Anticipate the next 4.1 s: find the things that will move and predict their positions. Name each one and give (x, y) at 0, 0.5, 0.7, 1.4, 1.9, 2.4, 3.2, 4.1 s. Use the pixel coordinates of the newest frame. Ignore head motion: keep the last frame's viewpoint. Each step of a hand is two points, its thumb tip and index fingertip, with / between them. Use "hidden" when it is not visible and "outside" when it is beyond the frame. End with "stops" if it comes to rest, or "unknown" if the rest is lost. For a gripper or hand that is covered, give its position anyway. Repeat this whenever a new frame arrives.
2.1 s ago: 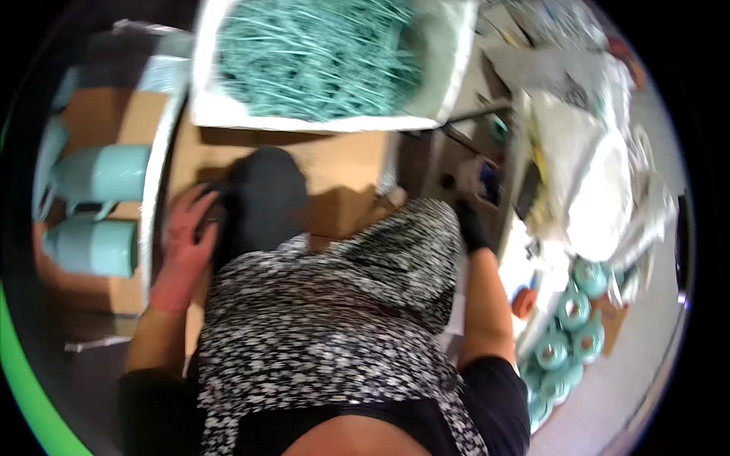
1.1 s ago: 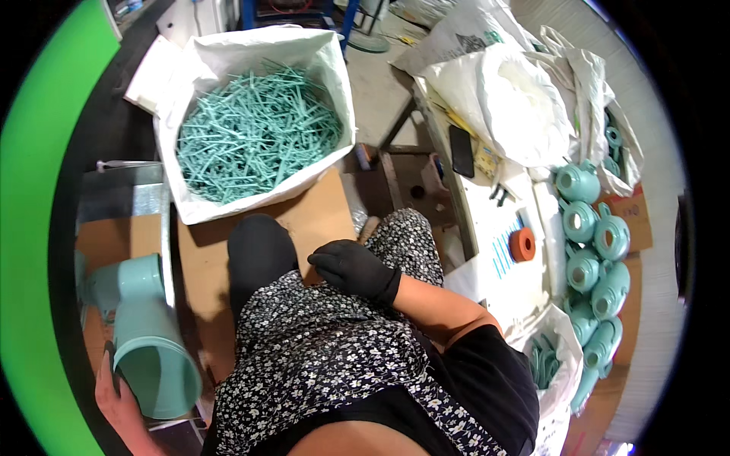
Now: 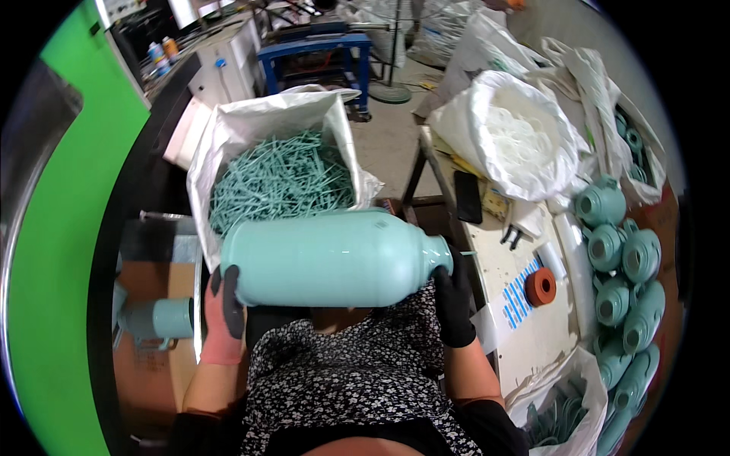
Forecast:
mint green thermos shell: (331, 259) (316, 252) (332, 216) (296, 220) (390, 315) (380, 331) (426, 329) (358, 326)
white plastic ring: hidden hidden hidden hidden (385, 302) (378, 340) hidden hidden
left hand: (234, 272)/(237, 256) (224, 262)/(215, 247) (282, 251)/(266, 212) (270, 244)/(264, 230) (354, 341)/(368, 286) (381, 355)/(388, 302) (398, 377)/(434, 351) (322, 253)/(322, 253)
right hand: (437, 268)/(441, 246) (404, 251)/(397, 244) (312, 244)/(321, 234) (526, 158)/(528, 157) (396, 298)/(388, 277) (389, 365)/(383, 351) (407, 382)/(402, 375) (455, 350)/(456, 340)

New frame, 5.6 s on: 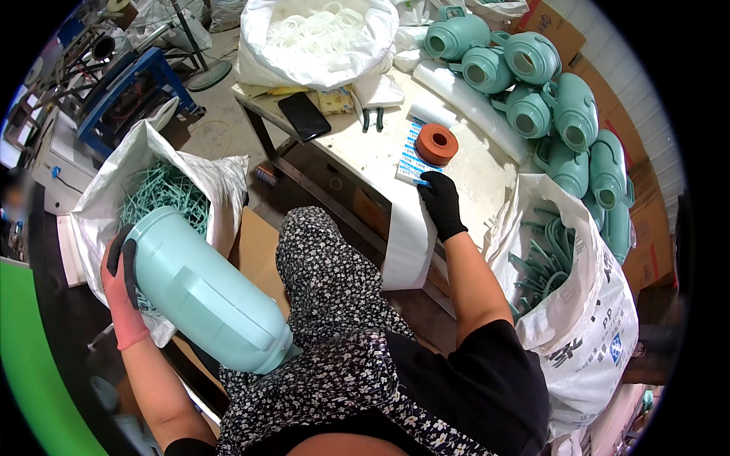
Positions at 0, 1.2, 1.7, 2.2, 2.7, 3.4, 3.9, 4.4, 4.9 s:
mint green thermos shell: (208, 291) (93, 317) (255, 280) (243, 311) (221, 296) (178, 329) (201, 343) (224, 332) (204, 350)
curved mint green carry handle: hidden hidden hidden hidden hidden (218, 122) (153, 255) (176, 209) (199, 208)
small blue and white sticker: (421, 180) (103, 249) hidden hidden hidden hidden hidden hidden hidden
left hand: (129, 242)/(128, 228) (71, 269)/(67, 254) (205, 338)/(178, 308) (157, 324)/(123, 266) (172, 320)/(136, 276) (230, 371)/(154, 329) (251, 389)/(192, 349) (196, 288)/(208, 272) (202, 271)/(196, 258)
right hand: (421, 188)/(423, 179) (289, 243)/(274, 231) (280, 229)/(253, 181) (461, 181)/(464, 174) (535, 228)/(536, 223) (295, 148)/(285, 138) (206, 268)/(203, 263) (269, 222)/(258, 227) (281, 355)/(227, 298)

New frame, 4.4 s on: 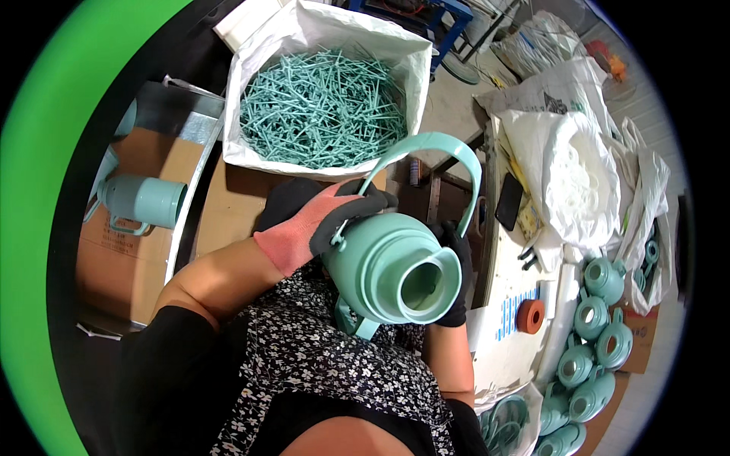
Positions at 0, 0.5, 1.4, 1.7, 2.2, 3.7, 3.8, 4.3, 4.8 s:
mint green thermos shell: (388, 268) (387, 273) (633, 360) (596, 436) (600, 429) stops
curved mint green carry handle: (433, 141) (456, 172) hidden hidden hidden hidden hidden hidden hidden
left hand: (380, 200)/(389, 200) (394, 196)/(395, 180) (352, 140)/(371, 122) (343, 172)/(352, 147) (362, 243)/(380, 227) (328, 281)/(343, 272) (321, 279)/(335, 270) (211, 199)/(207, 190) (174, 222)/(166, 205)
right hand: (454, 236)/(441, 225) (381, 326)/(449, 268) (597, 421)/(598, 412) (592, 444)/outside (388, 334)/(374, 298) (237, 423)/(217, 424) (222, 412)/(203, 414) (336, 246)/(326, 237) (388, 263)/(385, 253)

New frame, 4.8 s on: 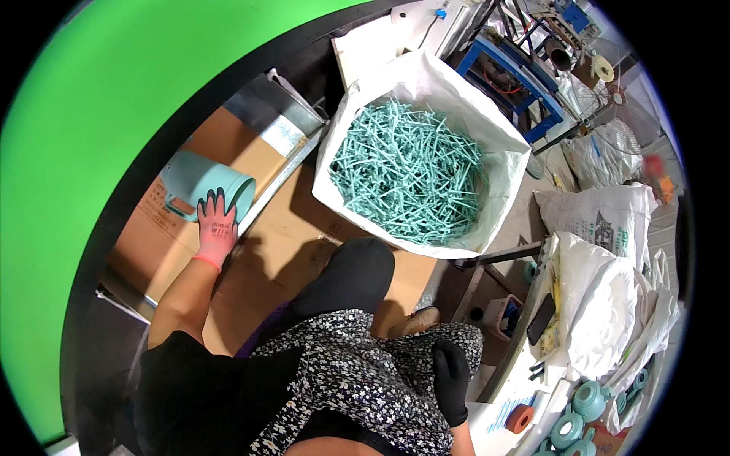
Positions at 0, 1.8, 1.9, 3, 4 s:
mint green thermos shell: (208, 185) (470, 389) (527, 410) (556, 294) (499, 398)
left hand: (236, 225)/(233, 204) (395, 323)/(406, 315) (418, 308)/(423, 276) (454, 291)/(491, 252) (431, 388)/(477, 362)
right hand: (439, 354)/(439, 344) (474, 412)/(481, 421) (469, 409)/(486, 402) (586, 319)/(586, 317) (449, 409)/(469, 400)

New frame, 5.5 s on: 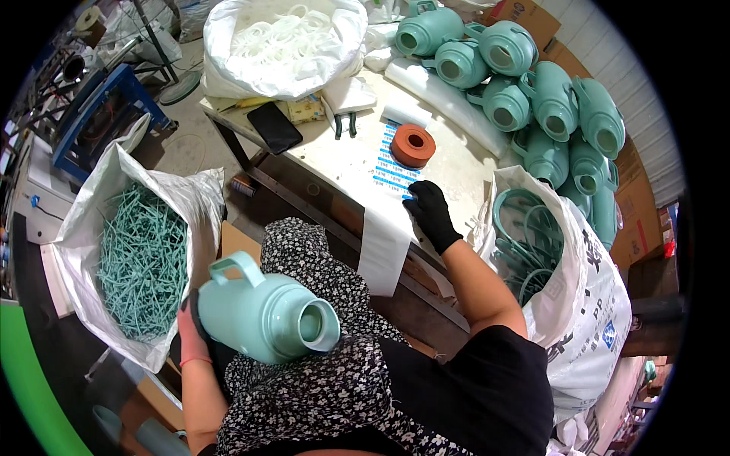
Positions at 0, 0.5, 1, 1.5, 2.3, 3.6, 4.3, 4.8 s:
mint green thermos shell: (265, 317) (175, 319) (91, 387) (220, 448) (170, 386) (249, 322) (245, 318) (251, 260)
curved mint green carry handle: hidden hidden hidden hidden (334, 137) (158, 230) (168, 210) hidden
small blue and white sticker: (407, 194) (269, 244) (164, 315) hidden hidden hidden hidden hidden
left hand: (200, 300)/(197, 291) (141, 280)/(124, 255) (124, 360)/(97, 347) (133, 363)/(90, 329) (207, 392)/(132, 335) (181, 321)/(196, 301) (177, 293)/(161, 274) (150, 308)/(137, 280)
right hand: (407, 202)/(409, 189) (294, 237)/(261, 188) (261, 252)/(257, 223) (238, 367)/(202, 344) (371, 164)/(370, 152) (245, 249)/(239, 256) (268, 344)/(231, 299) (348, 188)/(344, 164)

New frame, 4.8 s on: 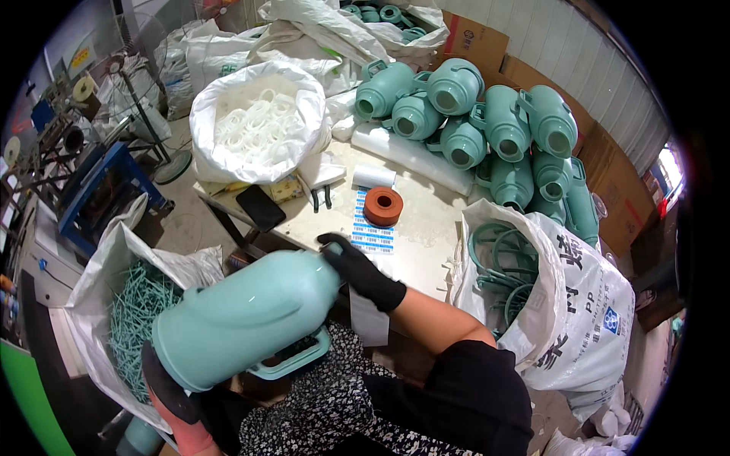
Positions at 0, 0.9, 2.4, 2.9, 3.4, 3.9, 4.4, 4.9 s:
mint green thermos shell: (249, 319) (486, 74) stops
mint green thermos shell: (140, 437) (140, 437) outside outside (208, 441) (200, 422) (91, 357) (49, 306)
left hand: (166, 368)/(152, 345) (192, 442)/(186, 438) outside outside (260, 403)/(207, 376) (281, 398)/(228, 366) (163, 379)/(133, 365) (163, 400)/(142, 396)
right hand: (325, 255)/(321, 235) (380, 202)/(378, 193) (305, 391)/(308, 385) (292, 382)/(288, 372) (270, 407)/(240, 398) (281, 410)/(260, 399) (241, 156)/(231, 150) (241, 140)/(253, 138)

